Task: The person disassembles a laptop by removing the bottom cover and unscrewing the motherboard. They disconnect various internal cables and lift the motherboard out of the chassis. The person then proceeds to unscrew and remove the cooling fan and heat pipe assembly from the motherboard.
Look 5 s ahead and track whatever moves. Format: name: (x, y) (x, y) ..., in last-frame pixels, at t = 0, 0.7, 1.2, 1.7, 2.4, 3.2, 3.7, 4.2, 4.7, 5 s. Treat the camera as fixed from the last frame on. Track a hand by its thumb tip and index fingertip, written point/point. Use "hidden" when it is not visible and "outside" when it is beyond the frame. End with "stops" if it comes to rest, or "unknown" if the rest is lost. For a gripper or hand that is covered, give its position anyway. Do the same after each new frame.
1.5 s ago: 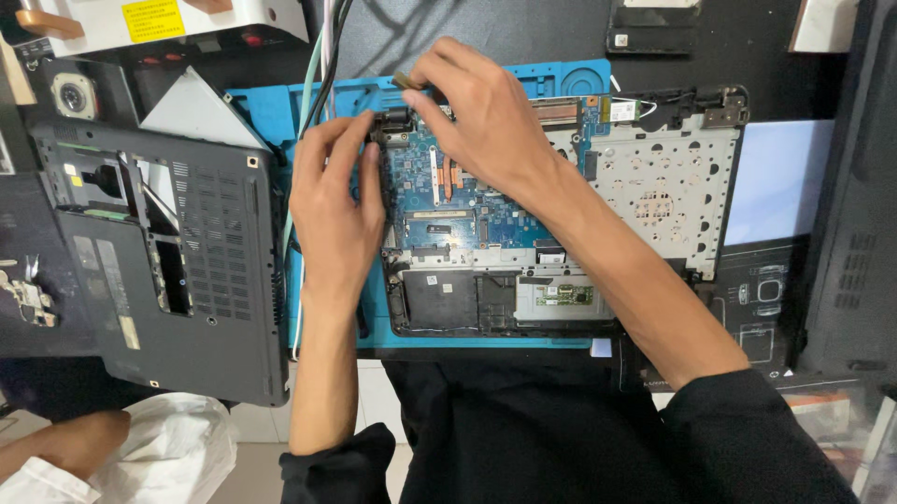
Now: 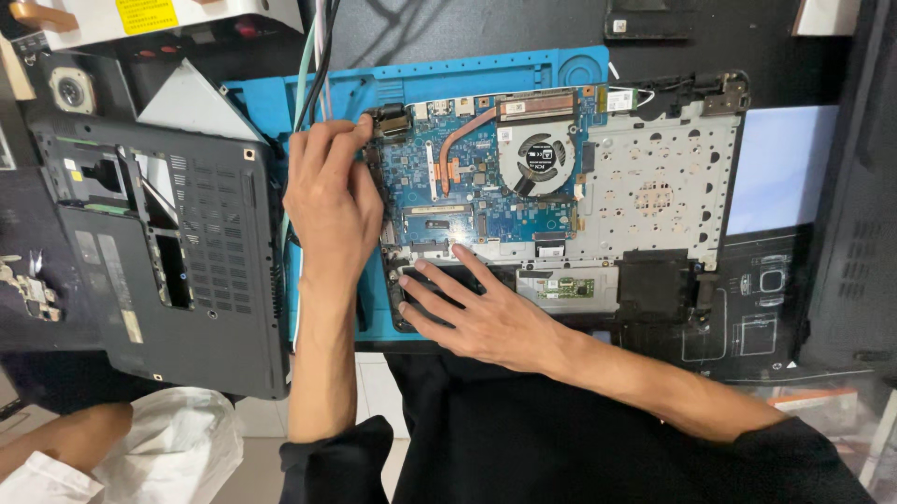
left hand: (351, 161)/(366, 121) (364, 103)/(364, 105) (371, 106)/(368, 106) (371, 106)/(366, 104) (370, 108)/(372, 106) (371, 113)/(367, 113) (372, 114)/(367, 116) (369, 114)/(362, 112) (372, 109)/(364, 112) (374, 109)/(368, 109)
right hand: (446, 334)/(405, 304) (471, 337)/(462, 325) (475, 339)/(471, 330) (479, 344)/(472, 332) (482, 356)/(470, 336) (485, 365)/(471, 342) (482, 355)/(471, 334) (484, 362)/(472, 341) (469, 338)/(471, 329) (407, 169)/(403, 114)

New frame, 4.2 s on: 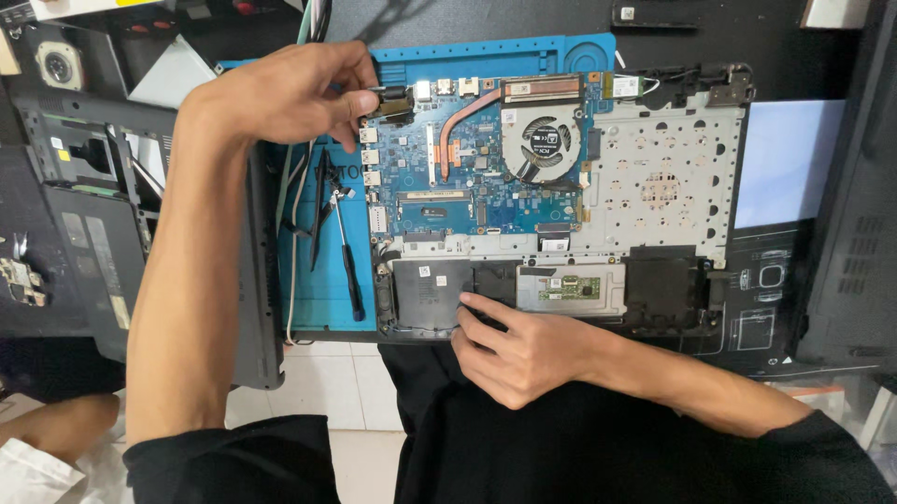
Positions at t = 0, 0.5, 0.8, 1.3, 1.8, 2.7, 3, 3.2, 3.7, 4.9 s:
left hand: (372, 100)/(365, 97) (376, 95)/(367, 98) (378, 95)/(371, 95) (370, 98)/(374, 100) (370, 108)/(370, 100) (363, 91)/(368, 103) (363, 89)/(368, 101) (361, 83)/(369, 89) (373, 297)/(364, 286) (454, 358)/(440, 331)
right hand: (483, 358)/(472, 336) (469, 333)/(471, 324) (411, 157)/(409, 100) (420, 68)/(419, 40) (416, 99)/(420, 68) (482, 325)/(452, 305) (474, 326)/(468, 316) (473, 332)/(477, 325) (467, 335)/(467, 327) (468, 362)/(467, 350)

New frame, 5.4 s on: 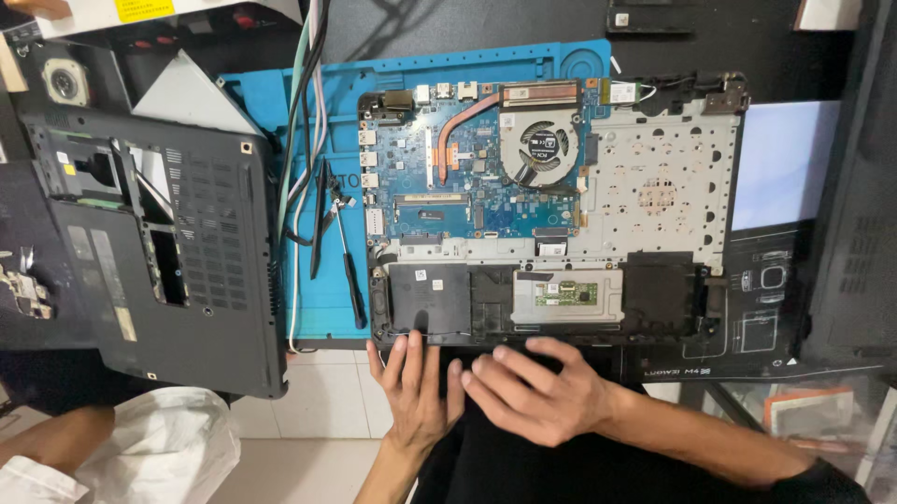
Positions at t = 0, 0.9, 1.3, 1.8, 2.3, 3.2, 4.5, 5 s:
left hand: (453, 363)/(434, 344) (337, 78)/(346, 122) (358, 87)/(361, 136) (355, 87)/(356, 130) (357, 89)/(357, 128) (362, 91)/(351, 123) (368, 100)/(350, 121) (369, 101)/(350, 120)
right hand: (488, 389)/(474, 378) (501, 344)/(495, 326) (500, 341)/(497, 324) (507, 350)/(498, 328) (508, 351)/(499, 328) (505, 343)/(501, 324) (499, 335)/(496, 320) (496, 327)/(483, 309)

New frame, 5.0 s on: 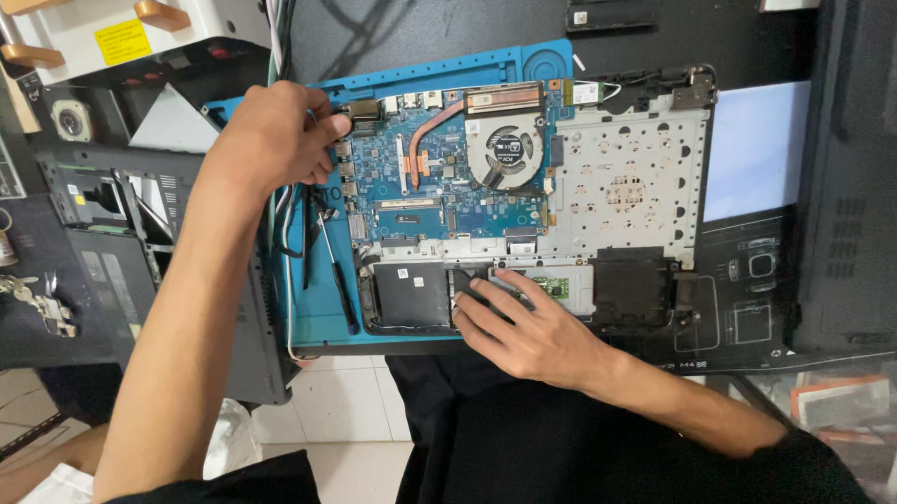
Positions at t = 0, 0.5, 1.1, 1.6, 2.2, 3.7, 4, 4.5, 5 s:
black-handled screwdriver: (338, 273) (338, 273) (338, 273) (338, 273) (338, 273) (433, 147) (448, 133) (421, 111) (429, 129)
left hand: (346, 121)/(331, 140) (342, 123)/(328, 141) (337, 116)/(325, 132) (337, 120)/(327, 136) (342, 113)/(314, 126) (427, 153)/(412, 143) (420, 142)/(406, 124) (369, 147)/(364, 124) (389, 139)/(378, 115)
right hand: (481, 332)/(466, 316) (483, 332)/(472, 300) (688, 103)/(718, 55) (678, 103)/(704, 71) (686, 93)/(713, 63) (564, 137)/(562, 109) (586, 121)/(592, 106) (591, 141)/(586, 126) (566, 162)/(579, 142)

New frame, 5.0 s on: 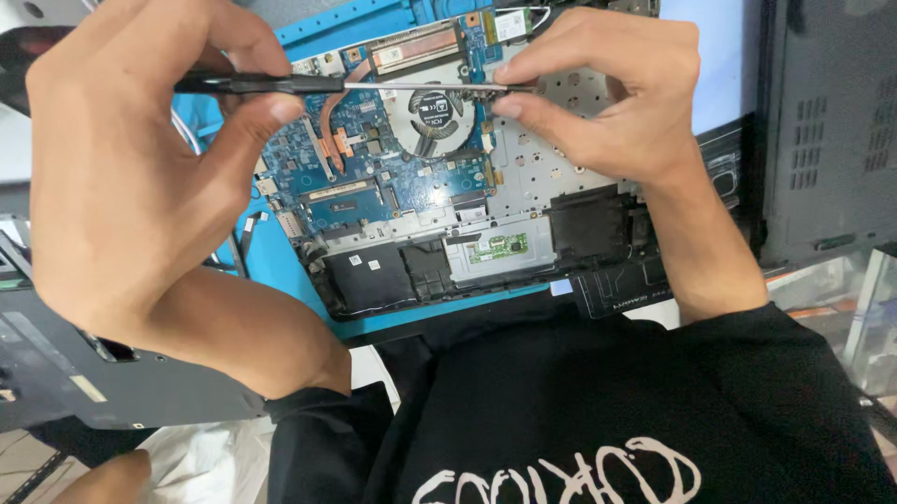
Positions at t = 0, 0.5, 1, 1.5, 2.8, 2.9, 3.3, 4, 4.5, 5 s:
black-handled screwdriver: (322, 85) (312, 79) (302, 98) (309, 104) (294, 115) (294, 113) (306, 130) (68, 180) (95, 163) (58, 223)
left hand: (274, 107)/(243, 77) (248, 110)/(245, 79) (283, 204)/(243, 113) (251, 120)/(252, 117) (251, 138)/(238, 114) (251, 141)/(240, 116) (243, 185)/(228, 158) (224, 379)/(29, 177) (218, 358)/(55, 173) (91, 268)/(38, 255)
right hand: (506, 98)/(517, 70) (512, 87)/(527, 68) (514, 111)/(523, 85) (522, 89)/(524, 71) (509, 68)/(514, 59) (513, 69)/(509, 59) (496, 79)/(488, 60) (310, 153)/(237, 85) (319, 162)/(253, 70) (317, 165)/(238, 48)

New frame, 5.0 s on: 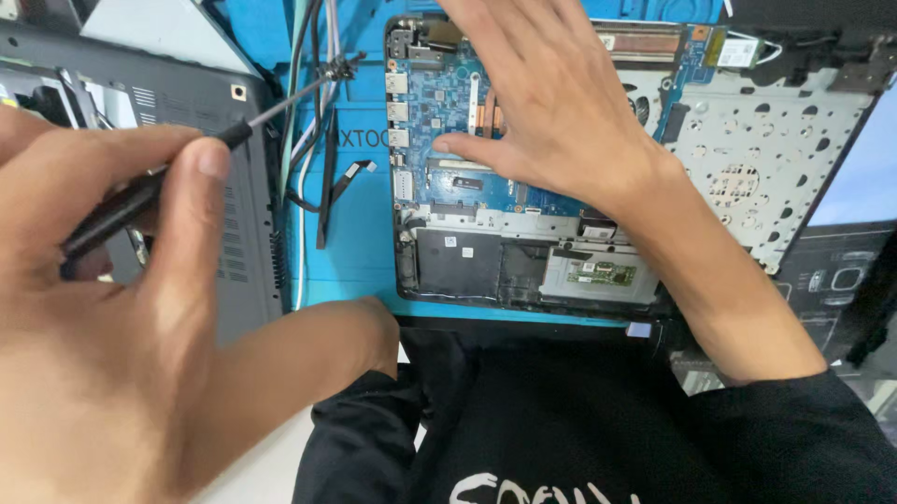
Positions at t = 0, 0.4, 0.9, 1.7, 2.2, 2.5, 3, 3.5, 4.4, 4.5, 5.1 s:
black-handled screwdriver: (231, 137) (272, 97) (308, 86) (403, 60) (367, 68) (365, 63) (281, 176) (265, 188) (387, 138) (396, 138) (404, 163)
left hand: (250, 199)/(196, 166) (271, 139)/(241, 115) (305, 117)/(285, 91) (321, 126)/(324, 69) (350, 99)/(289, 84) (344, 90)/(283, 81) (228, 188)/(188, 206) (208, 183)/(155, 226) (316, 97)/(290, 168) (323, 98)/(303, 166) (335, 136)/(325, 197)
right hand: (452, 144)/outside (455, 145)/(441, 50) (453, 143)/(437, 57) (442, 146)/(424, 53) (442, 144)/(425, 53) (443, 144)/(429, 53) (460, 134)/(445, 105) (468, 150)/(475, 131) (676, 82)/(691, 64) (675, 90)/(695, 72) (664, 105)/(698, 74)

